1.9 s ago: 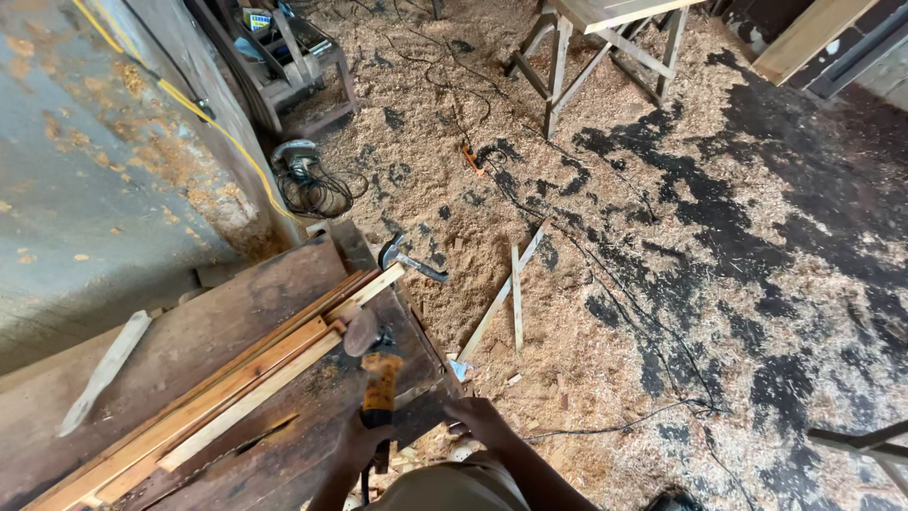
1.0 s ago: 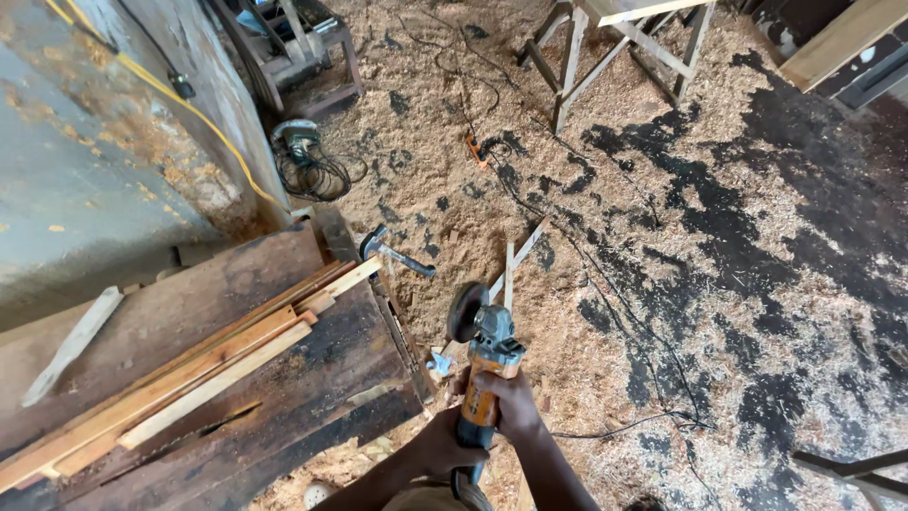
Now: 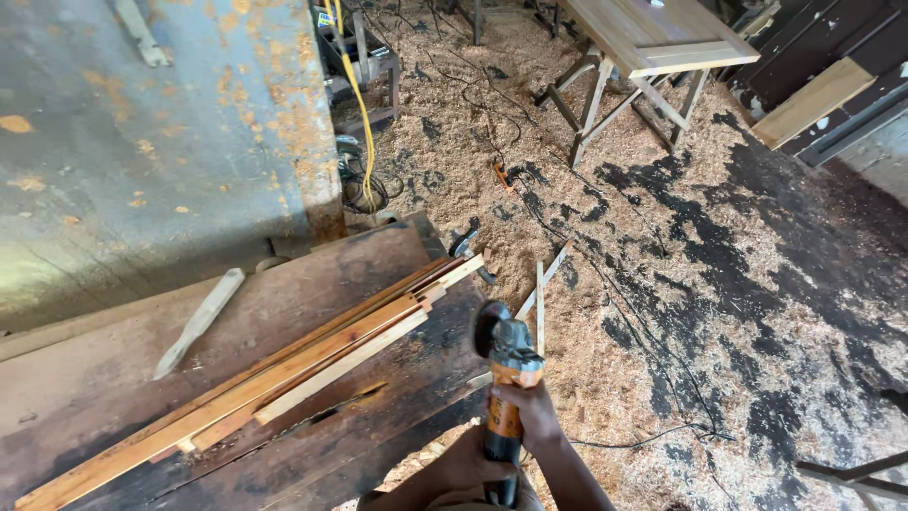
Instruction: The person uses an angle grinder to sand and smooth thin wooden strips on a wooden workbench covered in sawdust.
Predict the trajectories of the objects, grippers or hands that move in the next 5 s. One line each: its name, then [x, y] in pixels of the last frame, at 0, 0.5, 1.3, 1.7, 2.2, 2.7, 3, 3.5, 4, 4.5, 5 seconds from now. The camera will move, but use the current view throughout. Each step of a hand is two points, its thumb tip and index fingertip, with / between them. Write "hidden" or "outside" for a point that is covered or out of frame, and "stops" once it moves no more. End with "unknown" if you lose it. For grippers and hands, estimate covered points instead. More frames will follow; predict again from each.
orange and black angle grinder: [506, 393] [519, 386] [539, 399] [555, 418] [563, 427] [530, 426] [482, 438] [470, 440] [509, 421] [548, 401] [592, 372]
long thin wooden strip: [227, 400] [227, 400] [227, 400] [243, 412] [397, 433] [405, 424] [408, 421] [404, 422] [405, 425] stops
left hand: [510, 472]/[513, 450] [497, 482]/[510, 434] [291, 428]/[284, 416] [242, 416]/[249, 393] [407, 437]/[408, 407] [371, 452]/[366, 433] [358, 458]/[357, 449] [357, 456]/[357, 449] [357, 460]/[357, 452] [360, 461]/[361, 454] [364, 462]/[363, 453]
right hand: [494, 391]/[493, 373] [512, 375]/[507, 372] [526, 403]/[528, 387] [541, 420]/[544, 404] [545, 438]/[550, 419] [517, 440]/[519, 429] [473, 457]/[476, 438] [459, 458]/[467, 438] [495, 436]/[504, 420] [534, 412]/[541, 401] [574, 372]/[582, 364]

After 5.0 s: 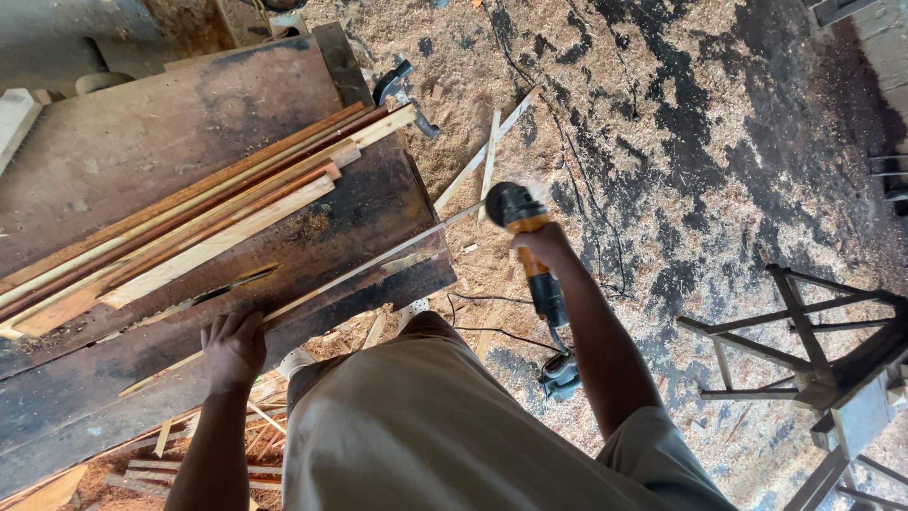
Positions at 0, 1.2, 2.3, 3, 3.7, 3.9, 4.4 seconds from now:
orange and black angle grinder: [531, 250] [395, 313] [452, 277] [562, 235] [540, 303] [535, 297] [535, 295]
long thin wooden strip: [319, 291] [307, 287] [307, 290] [314, 288] [339, 143] [155, 170] [287, 309]
left hand: [262, 326]/[261, 317] [260, 324]/[260, 309] [250, 324]/[255, 317] [254, 323]/[257, 315] [323, 177]/[321, 163] [140, 153]/[122, 146] [288, 314]/[297, 307]
right hand: [511, 248]/[521, 239] [382, 333]/[388, 316] [433, 287]/[446, 272] [548, 219]/[559, 213] [529, 294]/[534, 283] [525, 288]/[526, 280] [525, 292]/[526, 274]

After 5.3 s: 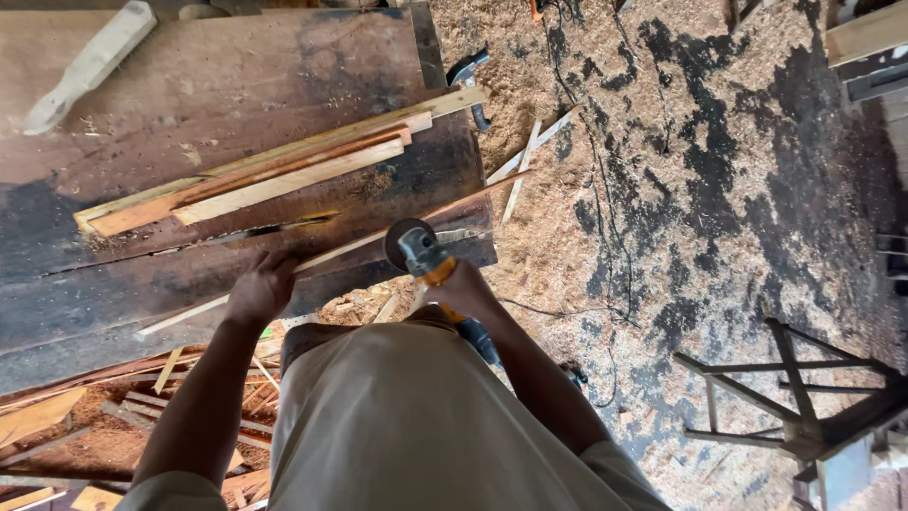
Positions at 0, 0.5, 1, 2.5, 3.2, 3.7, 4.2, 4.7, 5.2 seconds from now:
orange and black angle grinder: [444, 284] [426, 282] [489, 268] [480, 288] [444, 278] [507, 264] [585, 233] [478, 271] [497, 263]
long thin wooden strip: [340, 253] [332, 255] [340, 253] [353, 252] [347, 252] [351, 250] [361, 246] [379, 238] [369, 242]
left hand: [294, 277]/[297, 260] [292, 273]/[296, 264] [293, 271]/[296, 265] [320, 273]/[322, 259] [313, 268]/[315, 261] [310, 269]/[313, 260] [311, 267]/[316, 259] [327, 260]/[333, 251] [326, 262]/[331, 252]
right hand: [427, 298]/[433, 281] [416, 297]/[427, 285] [468, 273]/[480, 262] [460, 298]/[467, 284] [431, 291]/[441, 276] [489, 269]/[499, 257] [571, 217]/[576, 214] [462, 283]/[468, 267] [476, 274]/[486, 261]

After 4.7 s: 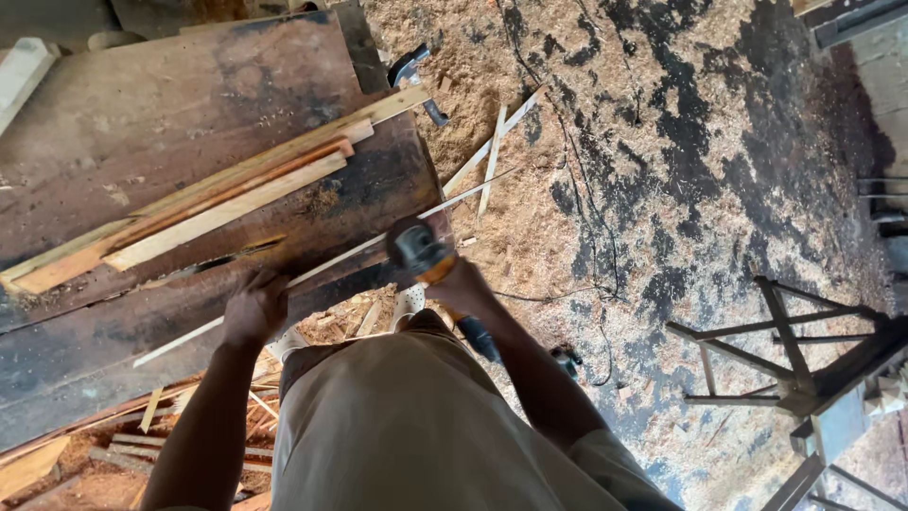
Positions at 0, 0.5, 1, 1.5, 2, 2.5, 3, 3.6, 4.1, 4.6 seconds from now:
orange and black angle grinder: [443, 280] [461, 269] [567, 246] [557, 321] [545, 332] [532, 311] [514, 303] [496, 297] [491, 301] [458, 301]
long thin wooden strip: [324, 267] [315, 273] [319, 271] [400, 242] [491, 182] stops
short pale wooden strip: [228, 210] [228, 210] [228, 210] [228, 210] [228, 210] [254, 204] [258, 207] [276, 202] [318, 209] [361, 270]
short orange wooden strip: [233, 196] [233, 196] [233, 196] [233, 196] [233, 196] [233, 196] [262, 198] [276, 193] [270, 212] [270, 212]
left hand: [283, 290]/[288, 280] [282, 292]/[286, 282] [276, 299]/[275, 280] [311, 311]/[303, 316] [341, 203]/[338, 193] [196, 251]/[178, 233] [192, 255]/[174, 236] [202, 246]/[189, 213] [262, 256]/[255, 235] [319, 298]/[316, 280]
right hand: [427, 295]/[433, 277] [441, 284]/[450, 268] [556, 227]/[566, 225] [552, 309]/[552, 305] [541, 318]/[542, 316] [527, 297]/[527, 289] [504, 294]/[503, 287] [486, 292]/[486, 283] [480, 302]/[482, 290] [438, 306]/[440, 291]

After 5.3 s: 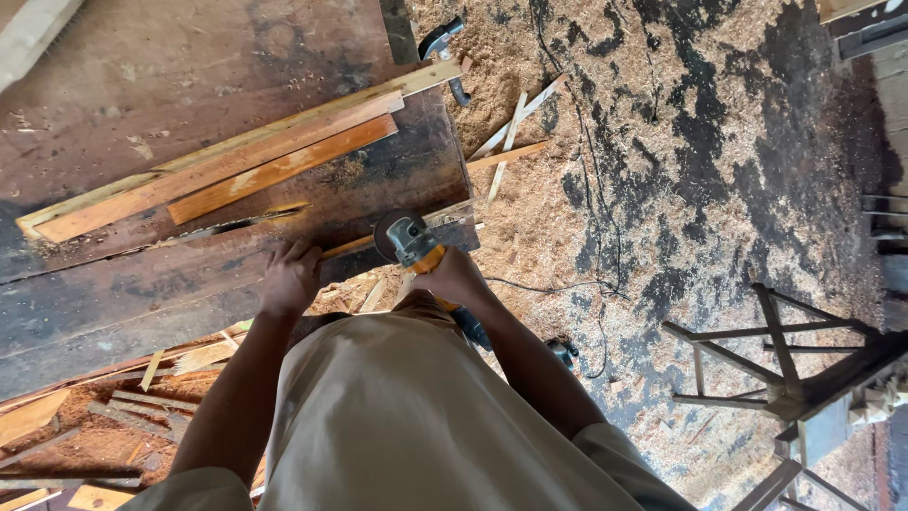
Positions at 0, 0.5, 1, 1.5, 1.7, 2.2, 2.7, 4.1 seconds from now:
orange and black angle grinder: [431, 273] [486, 256] [529, 259] [420, 272] [433, 269] [469, 253] [534, 244] [421, 269]
right hand: [416, 286]/[430, 270] [468, 263]/[480, 251] [509, 256]/[522, 249] [409, 286]/[421, 267] [419, 281]/[429, 265] [451, 263]/[463, 251] [515, 234]/[522, 230] [409, 283]/[420, 266]

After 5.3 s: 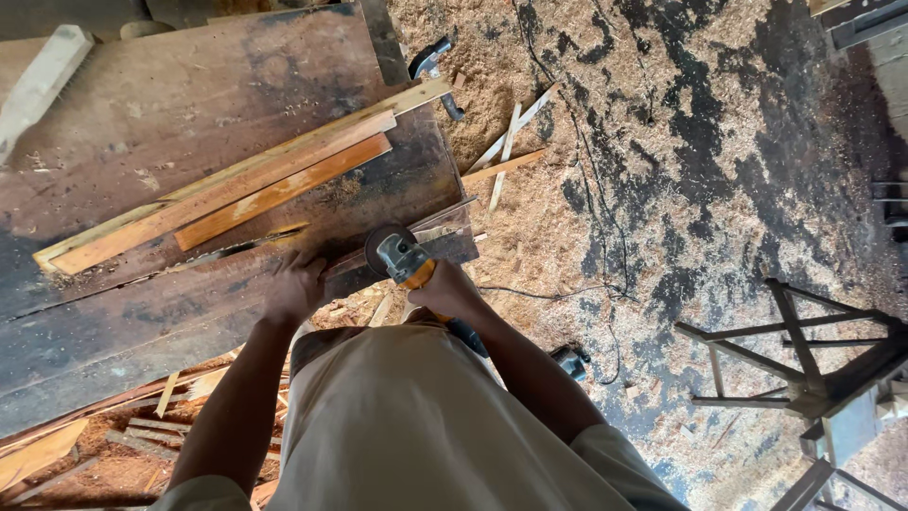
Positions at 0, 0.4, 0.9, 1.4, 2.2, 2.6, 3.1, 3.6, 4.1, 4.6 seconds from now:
orange and black angle grinder: [423, 281] [481, 259] [546, 278] [540, 282] [510, 277] [477, 289] [427, 286] [436, 279] [514, 254] [425, 280]
short pale wooden strip: [366, 251] [379, 246] [401, 233] [341, 203] [384, 249] [368, 252] [360, 254] [370, 247] [376, 242] [368, 247]
left hand: [327, 275]/[325, 261] [322, 274]/[324, 265] [362, 259]/[352, 219] [343, 196]/[337, 200] [331, 294]/[318, 275] [305, 271]/[299, 250] [318, 272]/[318, 261] [314, 275]/[317, 264] [317, 272]/[319, 266] [321, 266]/[323, 260]
right hand: [415, 297]/[423, 282] [463, 265]/[475, 252] [535, 266]/[540, 265] [525, 273]/[528, 271] [493, 280]/[497, 272] [461, 293]/[467, 284] [413, 302]/[425, 288] [423, 292]/[435, 278] [494, 248]/[506, 242] [412, 291]/[421, 277]

